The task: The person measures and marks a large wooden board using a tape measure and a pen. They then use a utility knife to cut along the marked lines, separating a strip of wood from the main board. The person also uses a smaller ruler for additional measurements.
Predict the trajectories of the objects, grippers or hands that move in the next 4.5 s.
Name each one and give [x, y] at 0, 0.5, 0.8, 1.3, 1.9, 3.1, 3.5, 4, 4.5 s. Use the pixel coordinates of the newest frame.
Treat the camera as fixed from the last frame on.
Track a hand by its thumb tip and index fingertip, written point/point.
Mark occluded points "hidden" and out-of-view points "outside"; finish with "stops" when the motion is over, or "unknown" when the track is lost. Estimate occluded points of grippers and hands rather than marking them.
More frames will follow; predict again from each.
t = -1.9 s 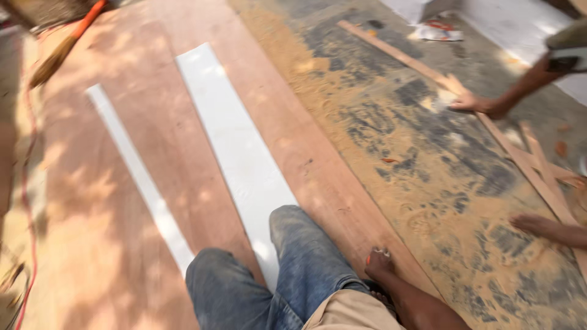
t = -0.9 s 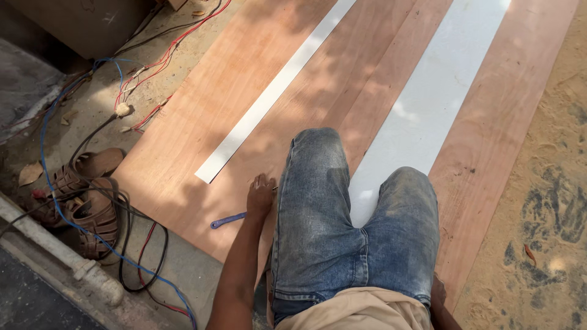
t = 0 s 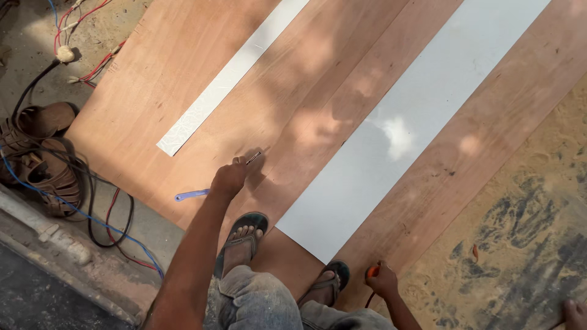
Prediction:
orange tape measure: [372, 272] outside outside outside outside outside outside outside outside
black pen: [252, 158] outside outside outside outside outside outside outside outside
left hand: [240, 171]/[238, 165] outside outside outside outside outside outside outside outside
right hand: [361, 279]/[377, 260] outside outside outside outside outside outside outside outside

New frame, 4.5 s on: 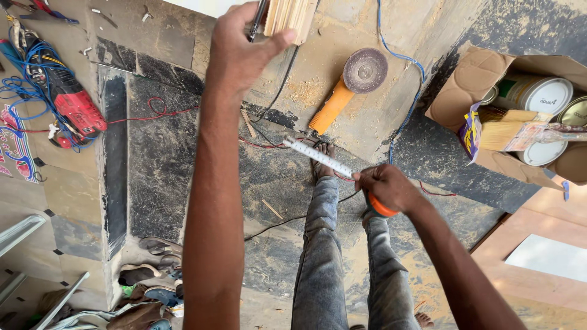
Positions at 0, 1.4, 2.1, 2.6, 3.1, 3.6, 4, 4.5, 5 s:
orange tape measure: [382, 204] [422, 99] [404, 97] [372, 78] [380, 200] outside outside outside outside
black pen: [258, 18] [248, 27] [251, 27] [250, 27] [215, 115] [399, 254] outside outside outside
left hand: [287, 29]/[270, 4] [269, 13]/[264, 31] [273, 19]/[262, 32] [272, 17]/[265, 29] [227, 117]/[241, 119] [382, 281]/[366, 277] outside outside outside
right hand: [355, 176]/[360, 192] [378, 60]/[396, 87] [350, 50]/[374, 79] [320, 35]/[340, 46] [355, 166]/[377, 189] outside outside outside outside

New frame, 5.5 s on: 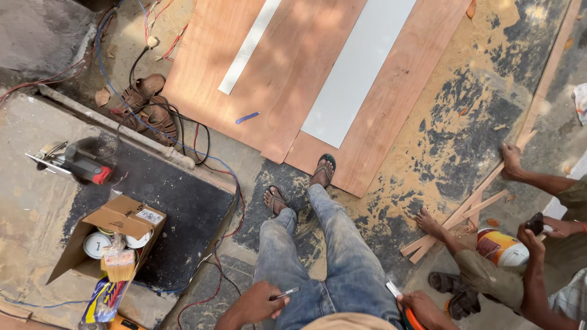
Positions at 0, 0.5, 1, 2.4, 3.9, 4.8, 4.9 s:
orange tape measure: [412, 318] [362, 212] [348, 190] [312, 143] [318, 138] stops
black pen: [284, 294] [288, 132] [296, 129] [295, 121] [293, 112] stops
left hand: [284, 294]/[275, 304] [289, 138]/[276, 127] [304, 136]/[282, 117] [301, 125]/[301, 126] [296, 117]/[290, 117] stops
right hand: [396, 292]/[404, 309] [363, 198]/[360, 206] [358, 179]/[351, 183] [304, 132]/[308, 140] [308, 124]/[319, 133] stops

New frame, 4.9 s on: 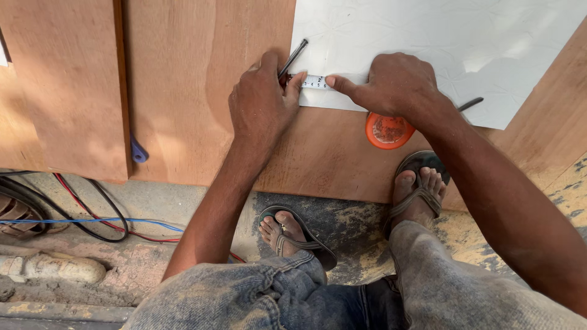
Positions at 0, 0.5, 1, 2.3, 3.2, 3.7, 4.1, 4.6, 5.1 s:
orange tape measure: [390, 128] [387, 130] [388, 131] [389, 132] [389, 133] [389, 132] [389, 133] [388, 131] [440, 79]
black pen: [292, 59] [254, 64] [273, 90] [280, 98] [281, 100] [279, 99] [278, 99] [261, 62] [255, 42]
left hand: [305, 77]/[279, 70] [257, 41]/[292, 68] [302, 82]/[308, 73] [303, 87]/[294, 82] [304, 89]/[295, 82] [303, 88]/[295, 83] [303, 85]/[295, 85] [294, 52]/[294, 46] [288, 29]/[291, 23]
right hand: [330, 85]/[380, 105] [329, 85]/[379, 106] [328, 82]/[379, 103] [331, 86]/[379, 111] [330, 87]/[378, 112] [332, 87]/[378, 112] [331, 87]/[378, 111] [329, 88]/[377, 111] [430, 14]/[428, 66]

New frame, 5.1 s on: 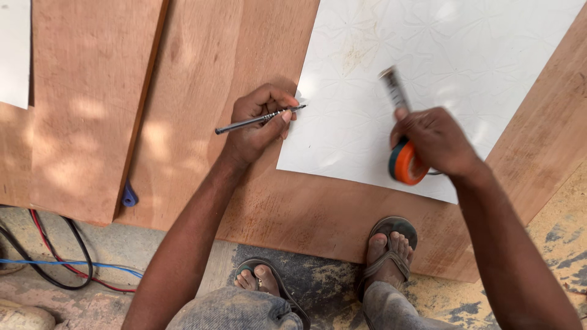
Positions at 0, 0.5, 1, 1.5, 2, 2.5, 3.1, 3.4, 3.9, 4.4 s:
orange tape measure: [407, 163] outside [488, 4] [481, 12] outside outside outside outside hidden hidden
black pen: [260, 118] [284, 128] outside hidden outside outside outside outside outside hidden
left hand: [289, 112]/[291, 108] [315, 108]/[316, 105] outside unknown
right hand: [399, 115]/[398, 151] outside outside outside/[483, 1] outside outside outside outside unknown

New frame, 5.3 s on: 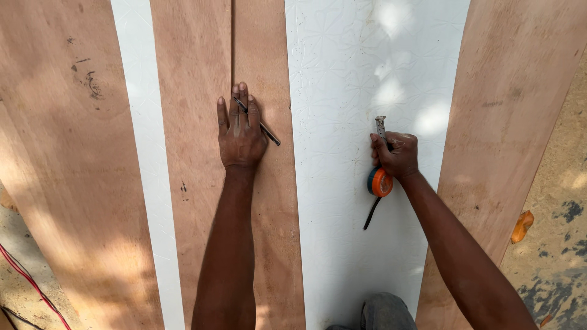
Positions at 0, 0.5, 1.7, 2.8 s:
orange tape measure: [380, 182] [381, 184] [379, 203] [399, 61]
black pen: [257, 121] [259, 125] [316, 152] [330, 124]
left hand: [251, 118]/[248, 98] [253, 119]/[250, 97] [325, 141]/[315, 124] [330, 114]/[328, 103]
right hand: [371, 136]/[374, 152] [371, 138]/[375, 153] [367, 154]/[367, 172] [348, 38]/[364, 46]

